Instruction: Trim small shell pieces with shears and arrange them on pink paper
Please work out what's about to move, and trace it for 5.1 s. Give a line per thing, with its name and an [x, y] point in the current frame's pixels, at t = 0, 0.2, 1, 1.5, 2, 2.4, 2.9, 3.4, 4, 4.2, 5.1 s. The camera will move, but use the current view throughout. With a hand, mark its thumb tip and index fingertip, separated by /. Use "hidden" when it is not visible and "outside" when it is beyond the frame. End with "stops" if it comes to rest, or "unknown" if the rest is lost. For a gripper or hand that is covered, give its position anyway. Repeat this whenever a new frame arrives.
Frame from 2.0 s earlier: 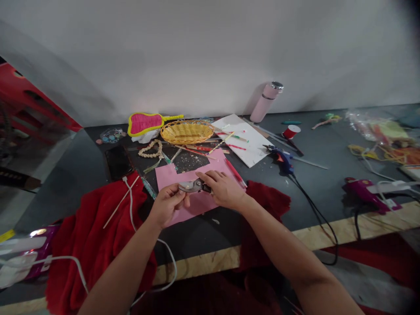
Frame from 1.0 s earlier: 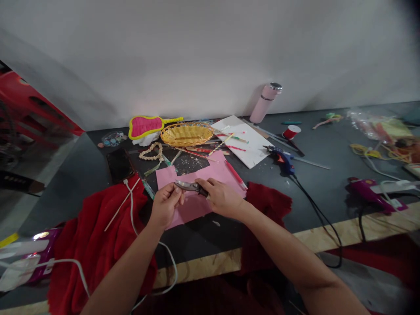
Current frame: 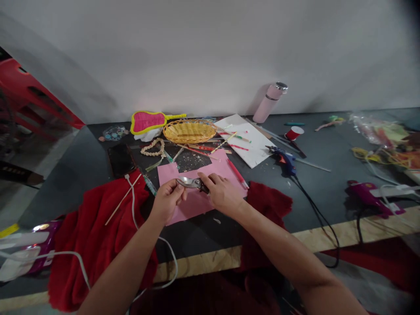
pruning shears with red and black handles: [201, 184] [200, 184] [203, 184] [202, 185] [200, 185] [201, 188] [210, 176] [219, 173] [218, 174] [218, 174] [242, 162]
left hand: [186, 184]/[186, 188] [185, 183]/[185, 188] [187, 185]/[188, 189] [187, 186]/[189, 188] [184, 184]/[184, 188] [185, 183]/[185, 190] [186, 184]/[187, 188] [182, 180]/[182, 182] [177, 179]/[178, 182] [178, 180]/[180, 183] [176, 178]/[178, 178]
right hand: [210, 189]/[199, 173] [207, 191]/[198, 175] [212, 189]/[200, 171] [210, 190]/[199, 173] [207, 195]/[198, 178] [210, 198]/[199, 180] [216, 184]/[210, 167] [216, 177]/[217, 171] [217, 176]/[221, 169] [218, 180]/[219, 173] [228, 171]/[231, 172]

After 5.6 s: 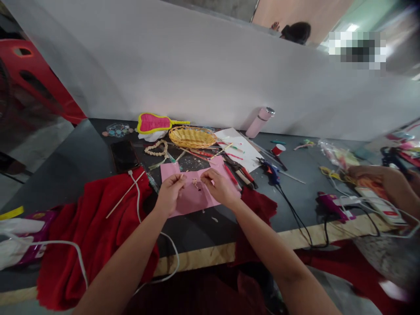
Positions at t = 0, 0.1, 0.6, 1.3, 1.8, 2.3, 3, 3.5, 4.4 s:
small pale shell piece: [184, 175] [188, 181] [197, 183] [196, 183] [195, 183] [193, 182] [184, 174] [181, 173] [180, 172]
left hand: [188, 177]/[187, 180] [195, 182]/[192, 185] [199, 183]/[197, 190] [199, 184]/[196, 191] [201, 186]/[198, 191] [199, 184]/[197, 190] [188, 176]/[188, 175] [185, 176]/[183, 175] [183, 175]/[183, 175]
right hand: [204, 177]/[202, 180] [200, 180]/[199, 183] [202, 185]/[199, 185] [202, 187]/[198, 185] [202, 187]/[200, 190] [202, 186]/[198, 184] [205, 181]/[198, 180] [206, 181]/[203, 178] [195, 167]/[191, 168]

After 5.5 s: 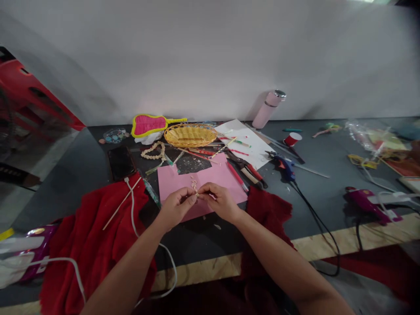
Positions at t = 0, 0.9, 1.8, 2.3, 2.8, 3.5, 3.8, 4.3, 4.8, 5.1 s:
pruning shears with red and black handles: [248, 171] [248, 171] [248, 171] [248, 171] [248, 171] [248, 168] [248, 167] [229, 170] [210, 184] [207, 186]
small pale shell piece: [196, 193] [195, 194] [196, 193] [195, 194] [188, 187] [184, 188] [180, 184] [181, 181] [182, 181] [184, 185]
left hand: [198, 196]/[198, 200] [198, 197]/[199, 199] [196, 197]/[198, 197] [196, 197]/[196, 198] [189, 189]/[188, 192] [188, 188]/[187, 192] [184, 186]/[184, 190] [184, 184]/[185, 187] [184, 184]/[184, 187] [188, 188]/[188, 190]
right hand: [199, 194]/[198, 194] [200, 195]/[198, 196] [199, 192]/[201, 196] [198, 192]/[199, 196] [203, 183]/[200, 184] unknown

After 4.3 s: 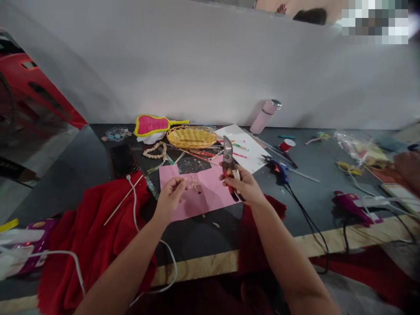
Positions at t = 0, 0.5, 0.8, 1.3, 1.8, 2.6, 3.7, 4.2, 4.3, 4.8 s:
pruning shears with red and black handles: [230, 170] [211, 182] [209, 184] stops
small pale shell piece: [184, 179] [185, 179] [187, 183] [188, 184] stops
left hand: [186, 182]/[186, 186] [186, 182]/[187, 185] [190, 185]/[190, 188] [192, 187]/[192, 190] [192, 190]/[192, 193] [194, 191]/[194, 194] [195, 190]/[192, 193] [194, 188]/[193, 191] [193, 188]/[192, 191] [193, 190]/[192, 196]
right hand: [226, 179]/[226, 170] [219, 193]/[211, 188] [216, 195]/[209, 189] [214, 196]/[207, 189] [215, 197]/[205, 181] [217, 198]/[205, 177] [214, 196]/[204, 181] [215, 195]/[209, 190] stops

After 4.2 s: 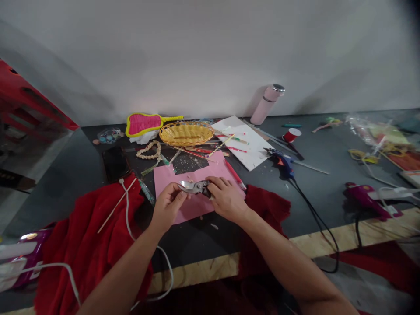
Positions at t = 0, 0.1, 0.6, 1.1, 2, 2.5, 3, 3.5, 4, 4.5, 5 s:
right hand: [212, 195]/[206, 191] [212, 195]/[205, 190] [211, 197]/[204, 191] [212, 199]/[200, 180] [212, 196]/[202, 178] [213, 199]/[200, 182] [210, 194]/[205, 184] [211, 197]/[204, 191] [211, 198]/[205, 192] [206, 201]/[206, 195] [209, 197]/[205, 192]

